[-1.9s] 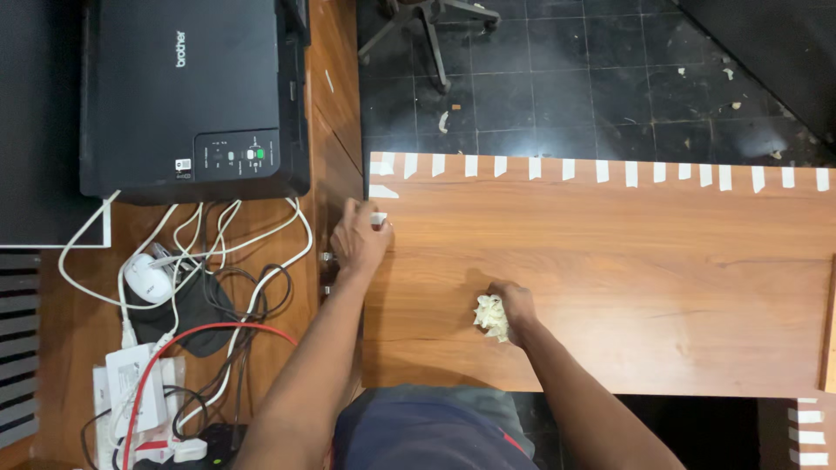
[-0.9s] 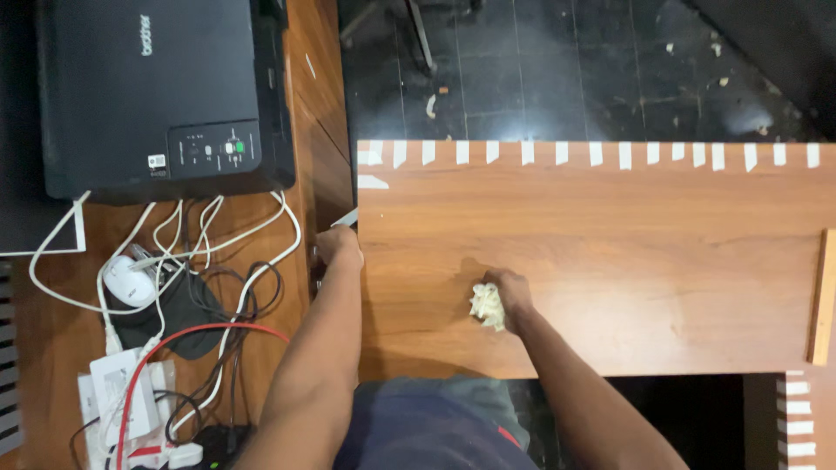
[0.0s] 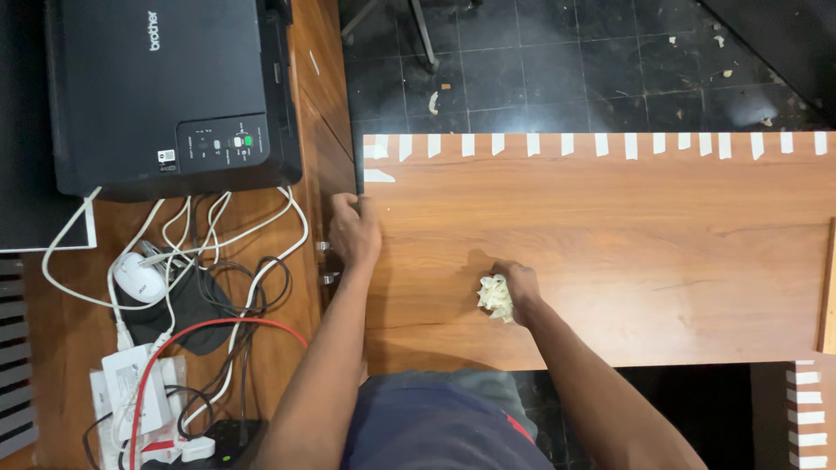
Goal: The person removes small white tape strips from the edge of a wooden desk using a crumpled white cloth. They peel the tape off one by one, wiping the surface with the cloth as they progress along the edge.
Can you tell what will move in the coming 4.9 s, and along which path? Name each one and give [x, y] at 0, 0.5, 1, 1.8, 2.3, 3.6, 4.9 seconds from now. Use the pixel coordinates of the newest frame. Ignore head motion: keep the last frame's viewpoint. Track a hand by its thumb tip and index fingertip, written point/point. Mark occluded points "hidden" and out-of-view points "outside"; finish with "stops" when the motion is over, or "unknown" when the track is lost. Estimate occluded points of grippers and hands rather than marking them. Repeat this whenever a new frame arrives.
white tape strip: [379, 176] [379, 176] [379, 176] [375, 173] hidden [356, 201] hidden
left hand: [365, 198]/[356, 205] [388, 210]/[379, 219] [396, 189]/[369, 187] [398, 179]/[361, 179] [375, 175]/[372, 170] [340, 195]/[347, 190] [372, 151]/[362, 156]

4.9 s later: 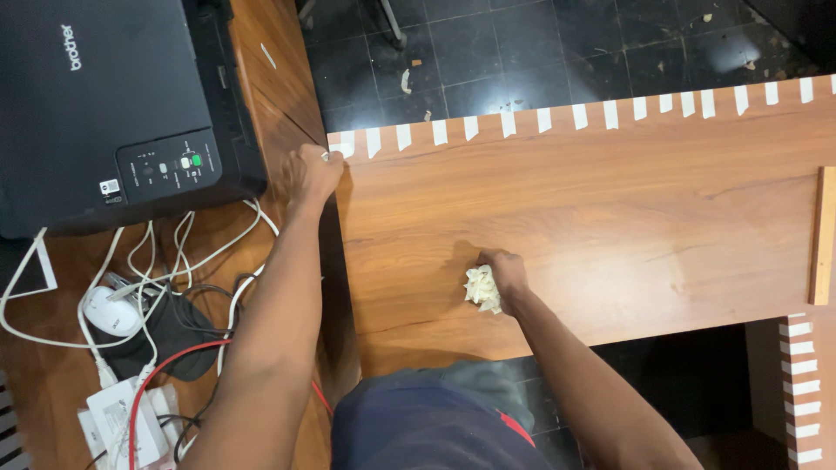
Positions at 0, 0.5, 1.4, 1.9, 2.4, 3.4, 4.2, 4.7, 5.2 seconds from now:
crumpled white tape wad: [482, 287] [481, 287] [483, 289] [482, 289] [482, 289] [483, 290] [498, 288] [462, 290] [468, 292]
white tape strip: [337, 150] [341, 155] [361, 144] [335, 150] hidden hidden hidden hidden hidden
white tape strip: [347, 141] [347, 141] [347, 139] [347, 138] [291, 81] [319, 150] hidden hidden hidden
left hand: [337, 151]/[328, 157] [339, 152]/[339, 156] [343, 139]/[340, 139] [350, 150]/[341, 145] [298, 86]/[282, 75] [328, 153]/[332, 148] [341, 167]/[348, 159] [340, 161]/[337, 145] [319, 165]/[326, 165]
right hand: [480, 258]/[476, 263] [478, 257]/[475, 262] [481, 260]/[475, 264] [479, 260]/[474, 263] [480, 258]/[476, 266] [480, 256]/[475, 263] [491, 255]/[482, 271] [439, 249]/[421, 280] [447, 255]/[430, 275]

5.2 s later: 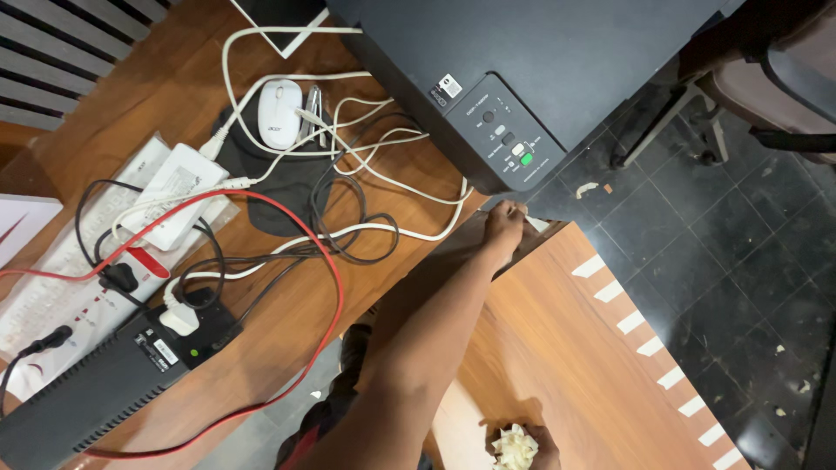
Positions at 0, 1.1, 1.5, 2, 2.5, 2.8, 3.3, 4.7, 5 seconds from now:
crumpled white tape wad: [513, 448] [498, 425] hidden hidden hidden hidden hidden [515, 446] [514, 443]
left hand: [523, 207]/[524, 211] [625, 215]/[587, 223] [618, 214]/[582, 238] [631, 210]/[592, 237] [615, 217]/[584, 231] [613, 226]/[587, 238] [597, 224]/[572, 223] [584, 268]/[599, 255] [600, 258]/[598, 252]
right hand: [534, 404]/[497, 389] [535, 400]/[524, 390] [540, 379]/[527, 371] [529, 370]/[516, 365] [527, 374]/[513, 370] [527, 374]/[513, 371] [528, 377]/[513, 375] [543, 422]/[525, 428] [545, 423]/[526, 427]

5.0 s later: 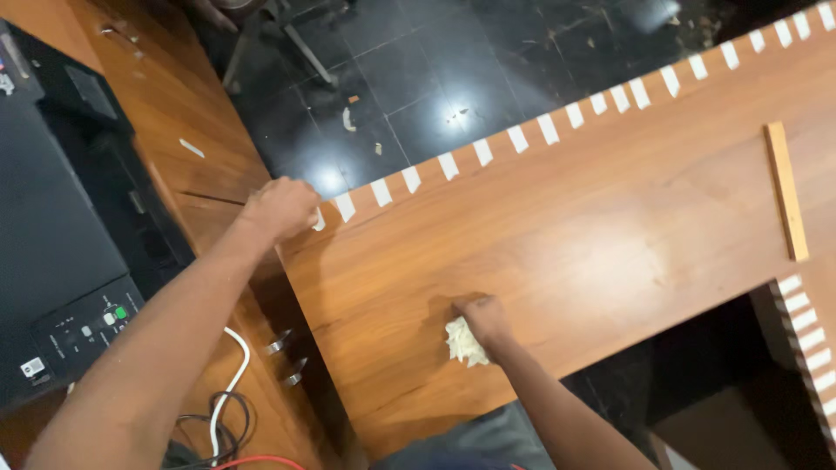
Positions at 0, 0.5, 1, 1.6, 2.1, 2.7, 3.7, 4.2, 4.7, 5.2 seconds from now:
crumpled white tape wad: [465, 341] [467, 342] [469, 342] [468, 341] [468, 339] [527, 431] outside outside outside outside
white tape strip: [317, 219] [319, 219] [311, 199] [301, 195] [300, 194] hidden hidden hidden hidden hidden
left hand: [311, 213]/[308, 211] [316, 233]/[319, 227] [305, 197]/[299, 194] [278, 177]/[265, 177] [298, 207]/[291, 207] [541, 419]/[534, 414] outside outside outside outside
right hand: [458, 303]/[458, 322] [458, 307]/[457, 323] [462, 308]/[458, 324] [461, 304]/[462, 323] [460, 304]/[458, 317] [544, 382]/[505, 368] outside outside outside outside

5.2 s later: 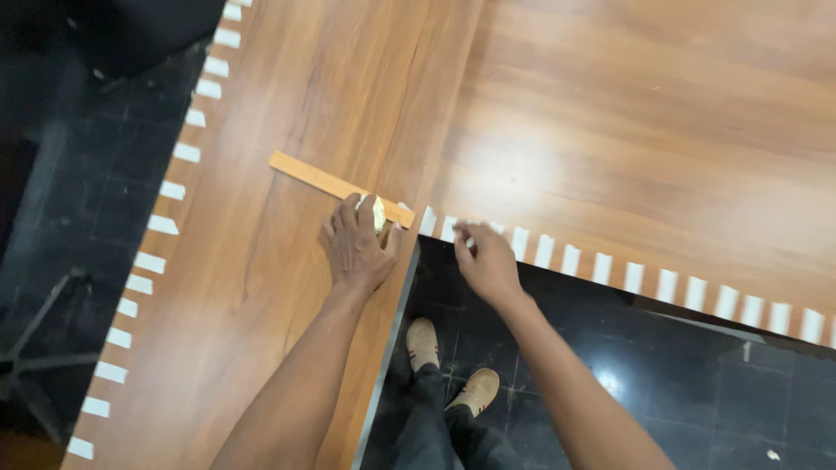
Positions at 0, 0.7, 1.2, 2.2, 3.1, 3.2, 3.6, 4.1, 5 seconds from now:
white tape strip: [427, 222] [427, 222] [430, 228] [425, 247] [443, 283] [445, 287] [452, 300] hidden hidden
right hand: [458, 238]/[456, 229] [437, 222]/[433, 218] [444, 228]/[438, 223] [428, 250]/[433, 254] [430, 254]/[429, 250] [435, 250]/[434, 245] [460, 299]/[463, 280] [455, 216]/[458, 205] [444, 270]/[450, 266]

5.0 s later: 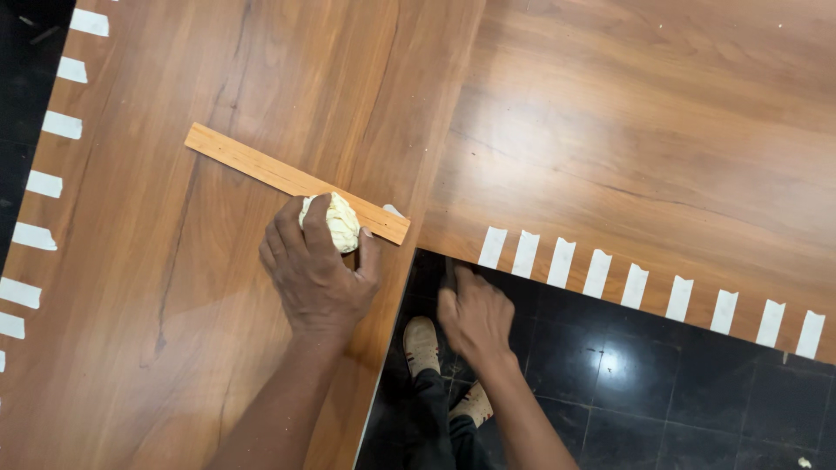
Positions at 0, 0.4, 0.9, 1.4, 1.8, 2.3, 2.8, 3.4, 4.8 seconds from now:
white tape strip: hidden hidden hidden [497, 378] [495, 373] [493, 367] [492, 362] hidden hidden
white tape strip: [492, 247] [492, 247] [492, 247] [492, 247] [492, 247] [491, 247] [480, 285] [459, 312] hidden
right hand: [448, 286]/[456, 276] [482, 246]/[462, 245] [503, 236]/[492, 230] [492, 317]/[493, 295] [504, 238]/[504, 231] [501, 241]/[508, 231] [483, 304]/[493, 303] [464, 286]/[473, 295] [538, 254]/[540, 231]

